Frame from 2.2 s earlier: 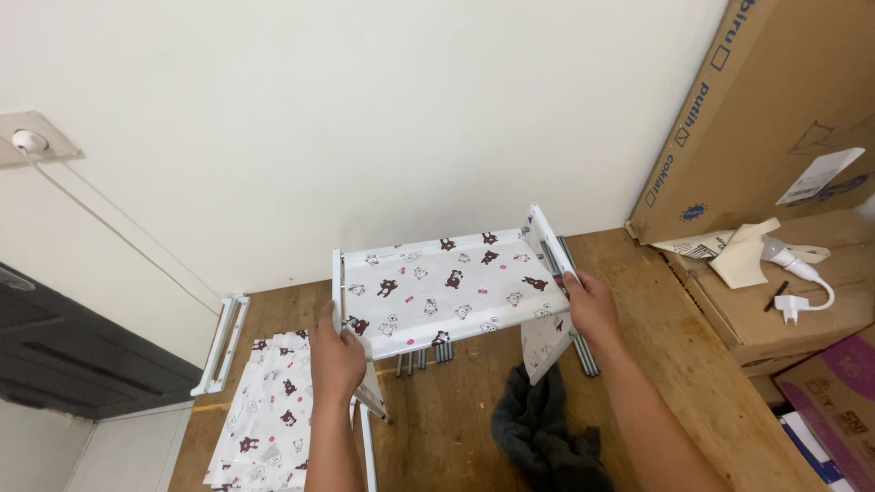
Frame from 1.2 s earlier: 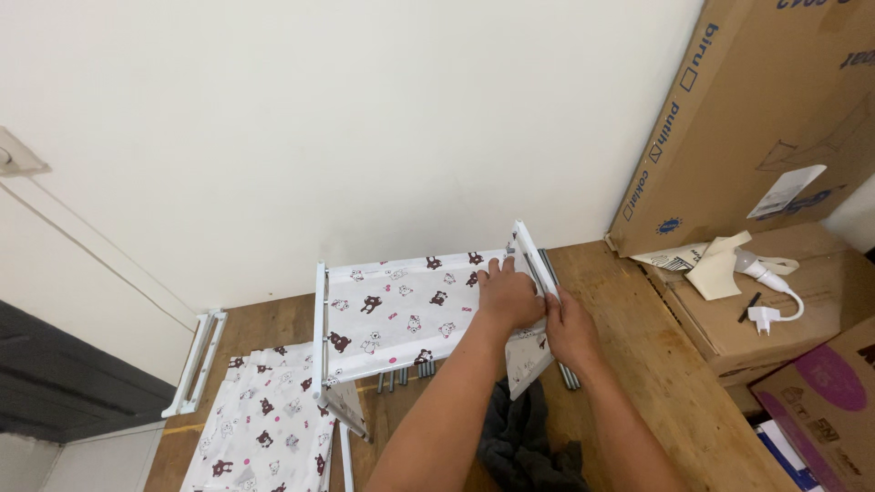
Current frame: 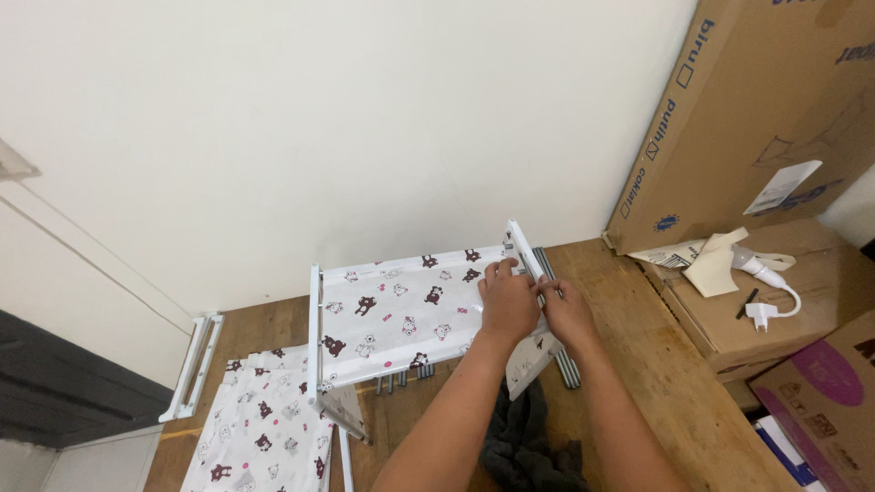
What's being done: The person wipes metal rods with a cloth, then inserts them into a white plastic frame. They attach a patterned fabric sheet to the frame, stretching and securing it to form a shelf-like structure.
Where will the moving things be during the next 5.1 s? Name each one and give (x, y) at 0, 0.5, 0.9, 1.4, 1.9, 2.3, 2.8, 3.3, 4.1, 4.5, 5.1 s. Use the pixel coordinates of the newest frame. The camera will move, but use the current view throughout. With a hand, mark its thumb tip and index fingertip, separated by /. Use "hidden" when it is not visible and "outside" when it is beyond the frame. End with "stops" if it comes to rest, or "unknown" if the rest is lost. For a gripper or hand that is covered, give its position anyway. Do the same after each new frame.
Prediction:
left hand: (536, 289)/(535, 289) (522, 273)/(512, 266) (510, 270)/(507, 261) (517, 276)/(508, 260) (515, 267)/(510, 260) (516, 262)/(514, 262) (514, 263)/(507, 251) (492, 245)/(500, 237) (495, 234)/(495, 230) (509, 270)/(505, 267) (510, 262)/(503, 258)
right hand: (543, 279)/(539, 294) (541, 282)/(547, 292) (542, 284)/(550, 295) (542, 284)/(552, 296) (538, 282)/(549, 291) (536, 286)/(545, 298) (531, 287)/(541, 272) (532, 287)/(535, 274) stops

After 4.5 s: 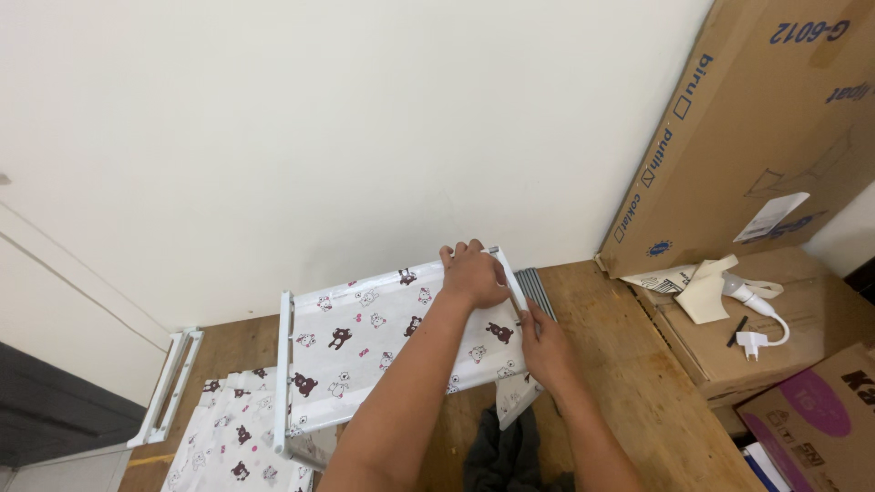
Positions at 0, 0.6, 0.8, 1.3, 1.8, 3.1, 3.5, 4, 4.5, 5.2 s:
left hand: (504, 292)/(499, 289) (505, 284)/(498, 279) (507, 288)/(506, 282) (487, 256)/(492, 243) (486, 250)/(490, 249) (509, 299)/(503, 294) (511, 293)/(506, 289) (501, 285)/(498, 282) (501, 287)/(495, 280) (493, 252)/(498, 246)
right hand: (524, 313)/(526, 300) (525, 312)/(529, 297) (525, 311)/(529, 296) (523, 316)/(527, 299) (523, 315)/(526, 299) (527, 317)/(532, 302) (528, 320)/(530, 305) (504, 318)/(519, 297) (504, 276)/(505, 295) (510, 281)/(509, 258)

